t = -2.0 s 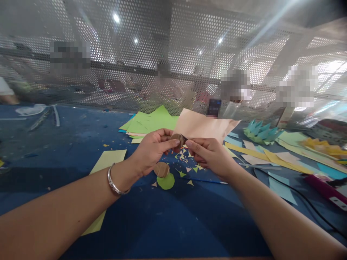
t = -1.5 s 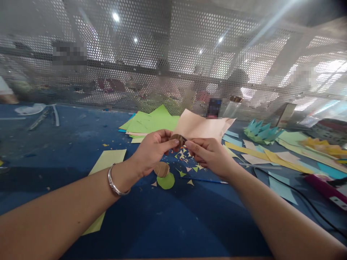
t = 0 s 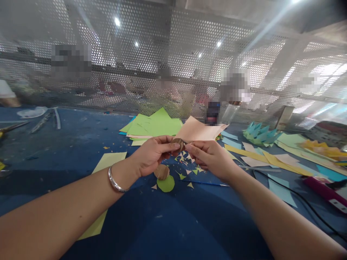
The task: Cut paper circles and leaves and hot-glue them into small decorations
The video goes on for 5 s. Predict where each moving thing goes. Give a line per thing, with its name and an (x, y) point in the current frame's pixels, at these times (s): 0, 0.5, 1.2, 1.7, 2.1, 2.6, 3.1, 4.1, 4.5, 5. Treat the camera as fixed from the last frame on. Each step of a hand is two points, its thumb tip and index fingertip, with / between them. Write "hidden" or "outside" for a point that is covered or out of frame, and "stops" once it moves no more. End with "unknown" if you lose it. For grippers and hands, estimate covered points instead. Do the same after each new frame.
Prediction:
pale pink paper sheet: (198, 131) (198, 135) (186, 142) (188, 142) (186, 147) (186, 150) (185, 151) (184, 153) stops
left hand: (184, 146)/(180, 147) (183, 146)/(180, 147) (180, 146)/(181, 145) (180, 146)/(180, 145) (182, 147)/(181, 145) (182, 149)/(182, 146) (181, 149)/(182, 147) (179, 152)/(183, 149) stops
right hand: (186, 146)/(193, 159) (186, 147)/(196, 160) (185, 148)/(198, 161) (185, 148)/(200, 161) (185, 148)/(199, 160) (185, 150)/(200, 161) (186, 150)/(200, 161) (185, 153)/(201, 162) stops

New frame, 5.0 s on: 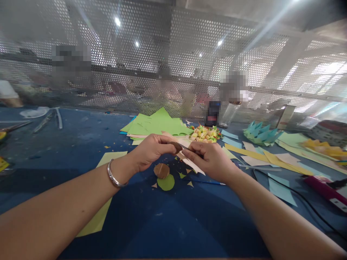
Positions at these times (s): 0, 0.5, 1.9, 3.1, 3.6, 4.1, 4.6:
small cardboard disc: (176, 146) (176, 147) (183, 143) (180, 139) (179, 139) (179, 140) (179, 142)
small dark red scissors: (187, 149) (187, 149) (196, 140) (191, 139) (190, 139) (191, 141) (192, 143)
left hand: (178, 152)/(183, 150) (178, 152)/(183, 151) (189, 143)/(186, 146) (186, 142)/(185, 144) (183, 141)/(184, 142) (184, 142)/(183, 147) (183, 145)/(183, 148)
right hand: (184, 152)/(199, 160) (183, 152)/(199, 161) (187, 145)/(192, 148) (188, 143)/(198, 156) (189, 143)/(198, 156) (189, 144)/(201, 157) (188, 145)/(203, 157)

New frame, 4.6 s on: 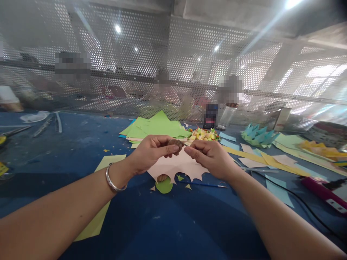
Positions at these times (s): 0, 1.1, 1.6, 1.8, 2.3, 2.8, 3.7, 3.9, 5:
pale pink paper sheet: (179, 162) (179, 162) (175, 167) (173, 155) (161, 142) (154, 138) stops
small cardboard disc: (176, 145) (180, 180) stops
green paper circle: (164, 186) (164, 186) (164, 186) (164, 186) (164, 186) (164, 186) (171, 152) (172, 152) (176, 156)
small dark red scissors: (188, 147) (188, 148) (190, 149) (190, 150) (187, 168) (187, 168) (186, 167) (194, 179) (194, 179)
left hand: (180, 148)/(180, 151) (160, 151)/(153, 149) (168, 160)/(163, 158) (164, 145)/(161, 144) (159, 142)/(156, 142) (164, 176)/(169, 172) (176, 155)/(172, 147) (180, 155)/(176, 148) (185, 160)/(183, 165)
right hand: (185, 148)/(200, 160) (183, 151)/(199, 157) (182, 152)/(198, 158) (182, 153)/(198, 158) (183, 172)/(194, 174) (185, 171)/(194, 174) (186, 168)/(195, 169) (184, 159)/(184, 153) (187, 157)/(188, 159)

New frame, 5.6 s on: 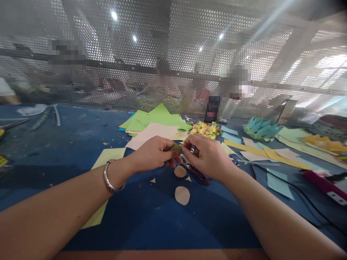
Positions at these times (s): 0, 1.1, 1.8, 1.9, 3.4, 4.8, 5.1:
green paper circle: (176, 148) (182, 145) (182, 142) (182, 142) (180, 147) (179, 149) (178, 149)
left hand: (185, 153)/(181, 161) (184, 148)/(178, 156) (181, 147)/(176, 154) (178, 147)/(173, 153) (184, 146)/(185, 149) (176, 154)/(177, 159) (180, 156)/(180, 159)
right hand: (187, 150)/(188, 152) (186, 150)/(190, 154) (192, 149)/(197, 151) (193, 149)/(198, 151) (187, 148)/(188, 150) (185, 151)/(185, 152) (185, 151)/(186, 153)

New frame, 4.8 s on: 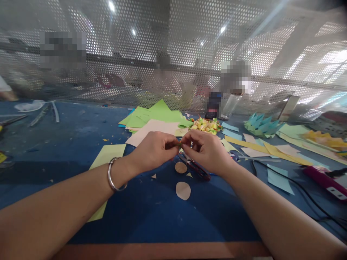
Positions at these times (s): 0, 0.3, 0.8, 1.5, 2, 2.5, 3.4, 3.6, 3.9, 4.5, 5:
green paper circle: (179, 144) (178, 145) (179, 144) (182, 143) (183, 153) hidden hidden (183, 164) stops
pale pink paper circle: (183, 191) (183, 191) (183, 191) (183, 191) (183, 191) (185, 191) (184, 160) (176, 145) (177, 144) (180, 141) (180, 140)
left hand: (177, 150)/(177, 155) (180, 152)/(180, 155) (184, 151)/(182, 156) (186, 148)/(181, 156) (186, 175)/(176, 174) (182, 186)/(183, 186) (187, 160)/(185, 149) (179, 140)/(174, 132) (182, 142)/(180, 135) (186, 144)/(179, 128) (186, 144)/(179, 127)
right hand: (185, 147)/(185, 148) (186, 147)/(186, 149) (185, 145)/(186, 147) (186, 144)/(188, 147) (188, 152)/(189, 155) (190, 161)/(188, 164) (189, 151)/(188, 152) (187, 149)/(183, 146) (185, 148)/(182, 149) (187, 146)/(188, 148) (186, 145)/(188, 147)

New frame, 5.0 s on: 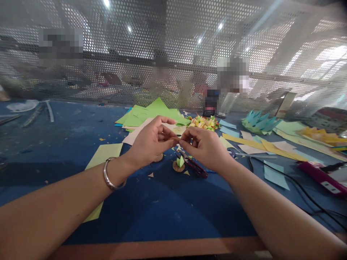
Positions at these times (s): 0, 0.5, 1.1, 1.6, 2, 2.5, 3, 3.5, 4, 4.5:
left hand: (183, 142)/(175, 125) (183, 144)/(176, 127) (181, 144)/(178, 139) (181, 142)/(174, 148) (179, 145)/(173, 149) (182, 148)/(178, 146) (177, 146)/(172, 144) (178, 139)/(174, 140) (181, 140)/(180, 141) (185, 145)/(180, 141)
right hand: (182, 143)/(185, 145) (183, 144)/(184, 147) (181, 145)/(184, 147) (181, 146)/(184, 148) (182, 147)/(186, 149) (183, 151)/(186, 152) (187, 147)/(187, 149) (183, 145)/(180, 144) (183, 144)/(183, 146) (183, 143)/(184, 146)

